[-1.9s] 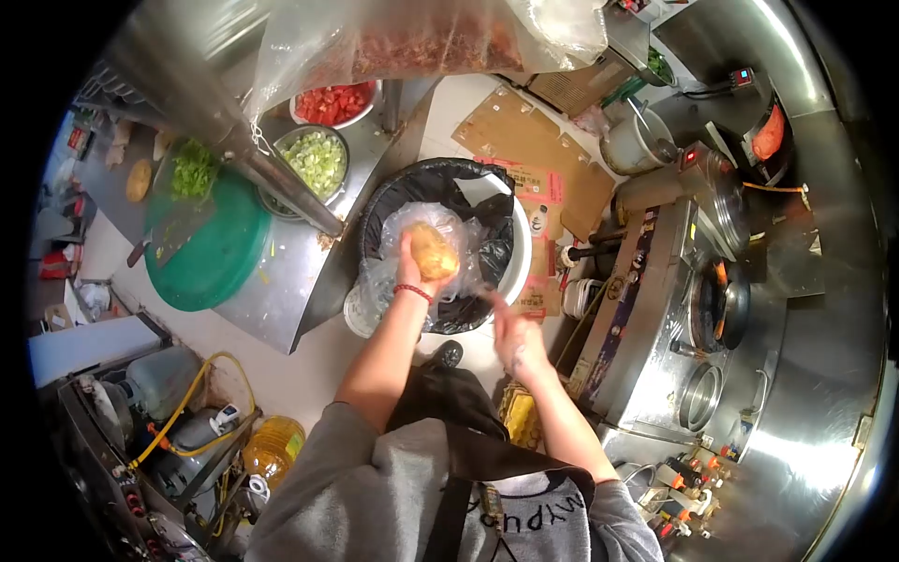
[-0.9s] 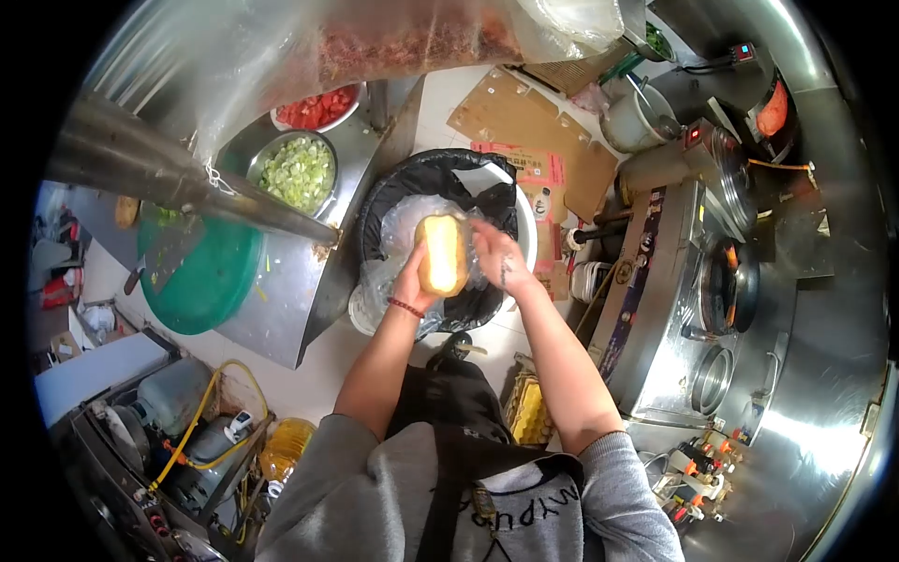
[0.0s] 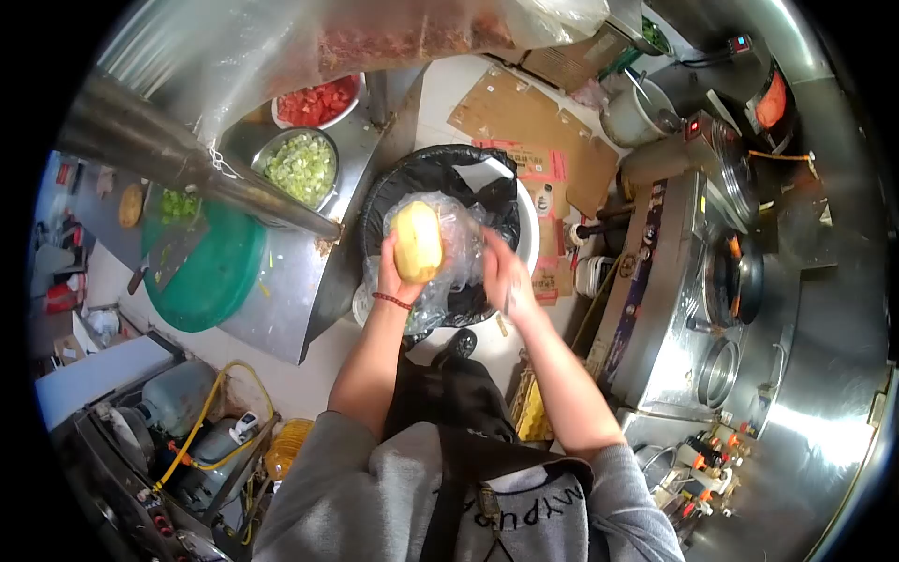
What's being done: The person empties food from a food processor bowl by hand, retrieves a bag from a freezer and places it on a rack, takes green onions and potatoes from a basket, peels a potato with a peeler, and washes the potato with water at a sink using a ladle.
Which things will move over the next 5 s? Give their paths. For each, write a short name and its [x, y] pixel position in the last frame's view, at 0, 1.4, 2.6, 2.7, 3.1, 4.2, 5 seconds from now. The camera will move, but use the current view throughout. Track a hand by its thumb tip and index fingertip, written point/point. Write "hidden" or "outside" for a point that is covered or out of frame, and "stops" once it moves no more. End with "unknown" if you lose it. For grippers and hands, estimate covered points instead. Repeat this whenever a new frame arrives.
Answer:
large yellow potato: [417, 242] [425, 237] [431, 228] [418, 224] [432, 228] stops
metal vegetable peeler: [480, 229] [459, 280] [457, 235] [454, 259] [472, 253] [489, 259] [466, 233]
left hand: [400, 226]/[424, 217] [413, 219]/[436, 218] [408, 209]/[429, 205] [400, 206]/[420, 202] [425, 209]/[438, 204] [410, 217]/[436, 212] [410, 208]/[433, 208]
right hand: [485, 251]/[481, 232] [478, 293]/[476, 269] [471, 265]/[469, 244] [476, 275]/[473, 253] [479, 279]/[479, 258] [492, 280]/[490, 257] [472, 281]/[472, 248]

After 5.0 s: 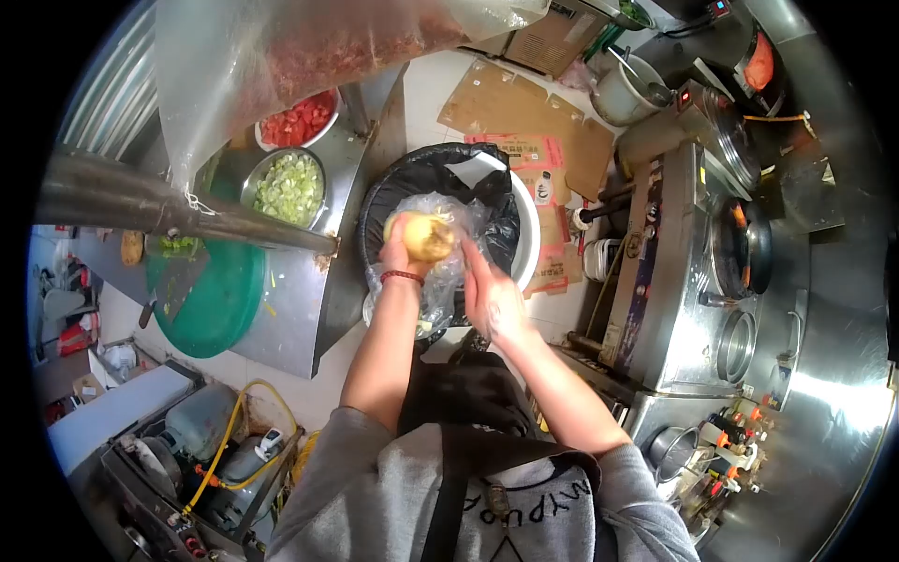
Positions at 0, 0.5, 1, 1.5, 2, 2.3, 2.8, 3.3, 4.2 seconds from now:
metal vegetable peeler: [455, 233] [466, 268] [457, 240] [452, 246] [464, 268] [463, 240] [465, 248] [450, 270] [469, 249]
right hand: [466, 281]/[462, 248] [473, 298]/[472, 266] [467, 289]/[466, 258] [469, 291]/[469, 252] [475, 296]/[474, 261] [479, 272]/[478, 238] [472, 289]/[475, 257] [468, 303]/[470, 268] [475, 297]/[475, 264]

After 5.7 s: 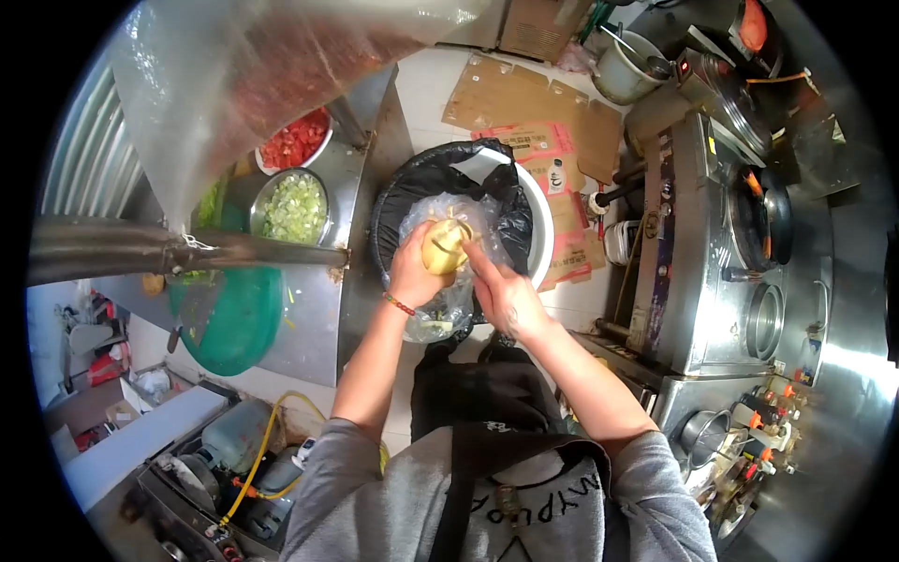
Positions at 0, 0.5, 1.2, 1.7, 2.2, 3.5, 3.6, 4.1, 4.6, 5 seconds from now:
large yellow potato: [445, 246] [442, 259] [448, 249] [434, 239] [429, 233] [455, 312] [473, 308] [666, 292] [737, 276] [740, 304]
metal vegetable peeler: [454, 239] [469, 247] [469, 231] [468, 250] [458, 246] hidden hidden hidden hidden hidden
long steel ladle with wooden grip: hidden hidden hidden hidden hidden hidden [775, 234] [775, 234] [782, 235] [789, 347]
left hand: [448, 273]/[433, 229] [448, 274]/[435, 239] [460, 266]/[433, 228] [446, 259]/[419, 227] [442, 251]/[413, 224] [473, 323]/[465, 291] [489, 318]/[482, 286] [667, 305]/[674, 279] [735, 288]/[739, 277] [743, 311]/[743, 303]
right hand: [487, 285]/[480, 249] [488, 295]/[486, 256] [491, 277]/[489, 242] [478, 276]/[478, 245] [474, 278]/[475, 251] [693, 114]/[695, 98] [722, 218]/[722, 217] [755, 310]/[753, 306] [772, 247]/[767, 242] [773, 350]/[771, 356]

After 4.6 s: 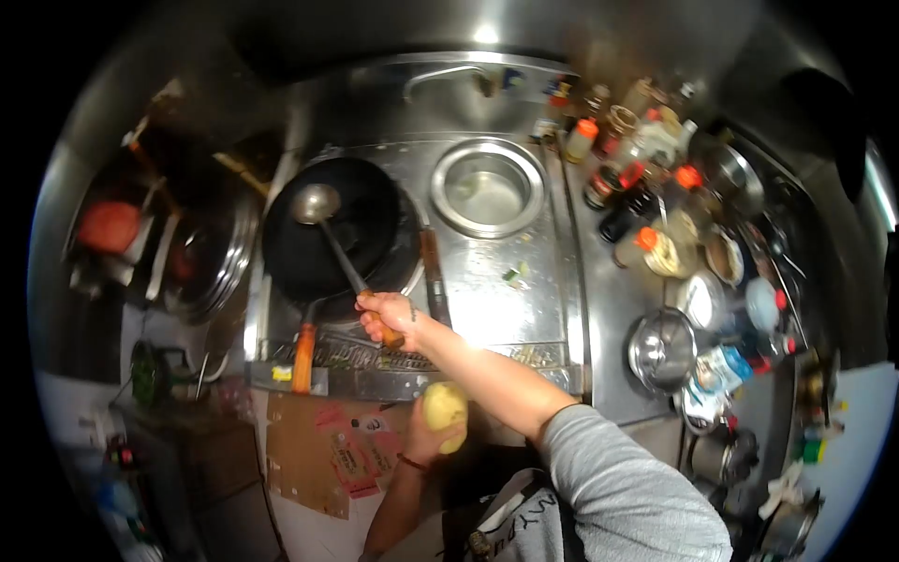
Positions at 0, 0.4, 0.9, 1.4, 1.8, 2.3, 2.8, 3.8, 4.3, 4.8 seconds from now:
large yellow potato: [445, 416] [474, 344] [490, 279] [505, 263] [482, 277] [497, 268] [491, 277] [490, 285] [483, 275] [483, 283]
long steel ladle with wooden grip: [344, 263] [527, 209] [547, 275] [572, 303] [519, 229] [560, 289] [551, 262] [558, 318] [478, 287] [378, 274]
left hand: [464, 428]/[443, 397] [486, 349]/[469, 322] [504, 287]/[484, 262] [502, 276]/[514, 258] [488, 310]/[478, 261] [500, 287]/[505, 262] [499, 285]/[488, 257] [499, 281]/[497, 268] [504, 296]/[502, 287] [493, 306]/[487, 280]
right hand: [372, 307]/[369, 314] [541, 283]/[550, 272] [577, 357]/[571, 348] [605, 423]/[617, 396] [545, 289]/[546, 283] [594, 402]/[593, 389] [588, 367]/[595, 341] [588, 432]/[589, 407] [560, 389]/[558, 354] [450, 303]/[457, 277]

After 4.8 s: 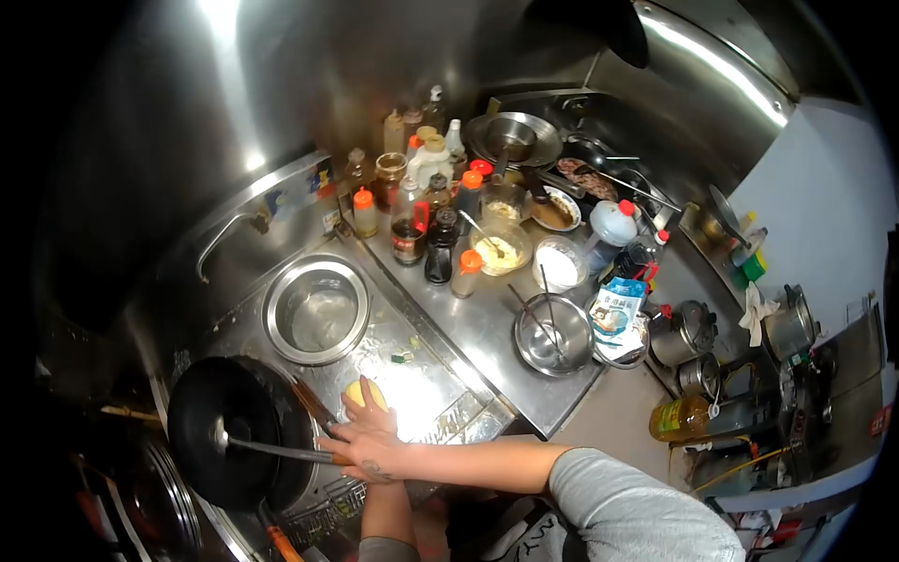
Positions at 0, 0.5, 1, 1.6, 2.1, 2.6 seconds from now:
large yellow potato: [365, 398] [409, 426] [481, 457] [556, 523] [687, 555] [741, 523]
long steel ladle with wooden grip: [284, 451] [273, 477] [273, 477] [273, 477] [273, 477] hidden
small steel saucepan: [508, 142] [539, 138] [498, 134] [509, 425] [480, 470] hidden
left hand: [388, 408]/[366, 393] [394, 419]/[397, 408] [466, 468]/[462, 441] [553, 536]/[533, 527] outside [747, 522]/[739, 528]
right hand: [346, 448]/[335, 424] [489, 186]/[497, 191] [490, 142]/[482, 149] [524, 397]/[530, 401] [472, 443]/[475, 443] outside

